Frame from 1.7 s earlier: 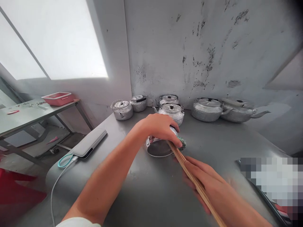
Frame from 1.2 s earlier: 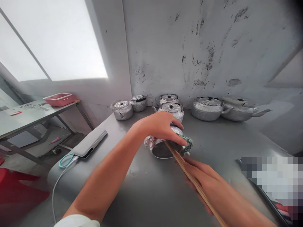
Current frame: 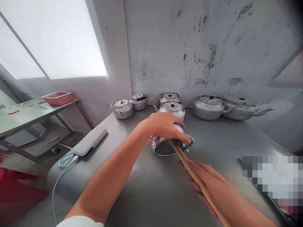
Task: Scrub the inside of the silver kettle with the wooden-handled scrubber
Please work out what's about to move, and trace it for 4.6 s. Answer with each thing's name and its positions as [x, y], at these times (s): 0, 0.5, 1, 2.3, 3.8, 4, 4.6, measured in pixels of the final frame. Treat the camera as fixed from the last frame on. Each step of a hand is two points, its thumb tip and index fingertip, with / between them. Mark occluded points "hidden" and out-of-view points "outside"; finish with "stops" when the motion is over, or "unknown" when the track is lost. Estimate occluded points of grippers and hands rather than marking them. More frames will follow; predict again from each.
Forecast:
wooden-handled hammer-like tool: [191, 172] [186, 171] [182, 172] [183, 170] [184, 175] stops
left hand: [193, 143]/[184, 129] [192, 142]/[184, 129] [193, 140]/[184, 128] [193, 143]/[185, 129] [197, 153]/[187, 134] [197, 150]/[186, 134] [196, 148]/[187, 133]
right hand: [185, 157]/[190, 181] [180, 160]/[183, 177] [178, 162]/[175, 173] [182, 164]/[178, 175] [182, 181]/[183, 188] [177, 176]/[174, 177] [181, 167]/[185, 189]

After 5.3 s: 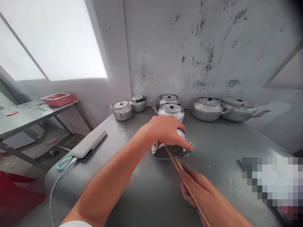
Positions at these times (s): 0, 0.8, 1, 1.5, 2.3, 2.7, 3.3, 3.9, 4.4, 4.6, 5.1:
wooden-handled hammer-like tool: [183, 175] [183, 176] [183, 177] [183, 177] [185, 176] [185, 175] [184, 174] [185, 174] [186, 173] [190, 171] [182, 176]
left hand: [198, 150]/[186, 134] [194, 149]/[185, 134] [194, 149]/[185, 133] [195, 149]/[184, 133] [197, 148]/[185, 133] [195, 148]/[184, 133] [195, 148]/[185, 133] [193, 148]/[185, 133] [195, 148]/[185, 133] [190, 142]/[182, 129] [191, 155]/[186, 126]
right hand: [178, 167]/[181, 189] [176, 163]/[181, 181] [176, 162]/[180, 179] [175, 159]/[173, 171] [177, 156]/[176, 171] [177, 156]/[175, 170] [177, 160]/[179, 175] [178, 160]/[179, 177] [180, 159]/[182, 178] [185, 159]/[182, 170] [178, 170]/[178, 186]

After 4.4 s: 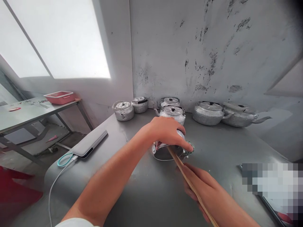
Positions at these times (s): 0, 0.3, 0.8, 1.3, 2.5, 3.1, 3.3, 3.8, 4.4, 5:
wooden-handled hammer-like tool: [186, 176] [190, 174] [182, 179] [176, 182] [178, 176] [181, 177] [180, 177] [181, 177] [180, 180] [179, 177]
left hand: [196, 151]/[186, 136] [191, 145]/[183, 131] [191, 157]/[187, 129] [195, 161]/[184, 135] [191, 156]/[183, 134] [192, 155]/[183, 135] [192, 155]/[183, 134] stops
right hand: [180, 162]/[181, 181] [186, 161]/[182, 172] [179, 172]/[178, 188] [173, 184]/[179, 198] [174, 168]/[177, 184] [173, 163]/[169, 175] [172, 162]/[169, 174] [173, 160]/[167, 168] [172, 161]/[167, 169] [177, 167]/[173, 178]

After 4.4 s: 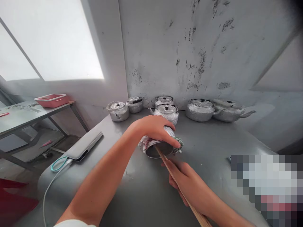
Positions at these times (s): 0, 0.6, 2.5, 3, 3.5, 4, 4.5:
lidless silver kettle with wrapped handle: [160, 142] [160, 141] hidden hidden [161, 164] [164, 141] [162, 140]
wooden-handled hammer-like tool: [174, 174] [172, 172] [210, 130] [196, 151] [196, 151] [197, 144] [195, 145]
right hand: [166, 157]/[162, 166] [170, 163]/[167, 174] [193, 125]/[197, 127] [179, 135]/[174, 135] [178, 135]/[180, 142] [183, 132]/[183, 136] [181, 133]/[180, 130]

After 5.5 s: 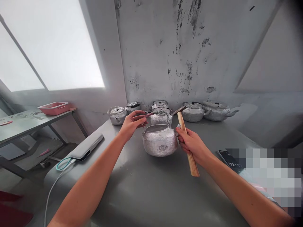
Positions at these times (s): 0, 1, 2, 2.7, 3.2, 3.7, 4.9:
lidless silver kettle with wrapped handle: [160, 140] [161, 134] [157, 137] [158, 136] [156, 138] [157, 137] [153, 138]
left hand: [146, 119]/[145, 114] [152, 115]/[157, 110] [152, 117]/[162, 117] [162, 121]/[163, 120] [165, 121]/[158, 120] [154, 120]/[157, 119] [148, 118]/[156, 118]

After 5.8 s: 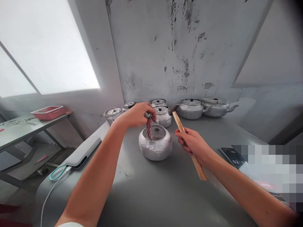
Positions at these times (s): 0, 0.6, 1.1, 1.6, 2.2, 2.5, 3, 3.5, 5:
lidless silver kettle with wrapped handle: [155, 143] [156, 143] [148, 143] [144, 142] [150, 141] [148, 142] [154, 141] [158, 146] [154, 146]
left hand: [145, 120]/[155, 123] [144, 132]/[146, 126] [138, 131]/[144, 124] [140, 128]/[150, 124] [156, 124]/[158, 120] [159, 124]/[145, 119] [162, 141]/[161, 120] [152, 140]/[171, 121] [141, 142]/[167, 117]
right hand: [176, 133]/[177, 135] [173, 133]/[172, 133] [173, 133]/[172, 132] [173, 133]/[172, 132] [171, 135]/[171, 134] [169, 137]/[171, 138] [175, 132]/[177, 134] [176, 132]/[177, 134] [175, 133]/[176, 137]

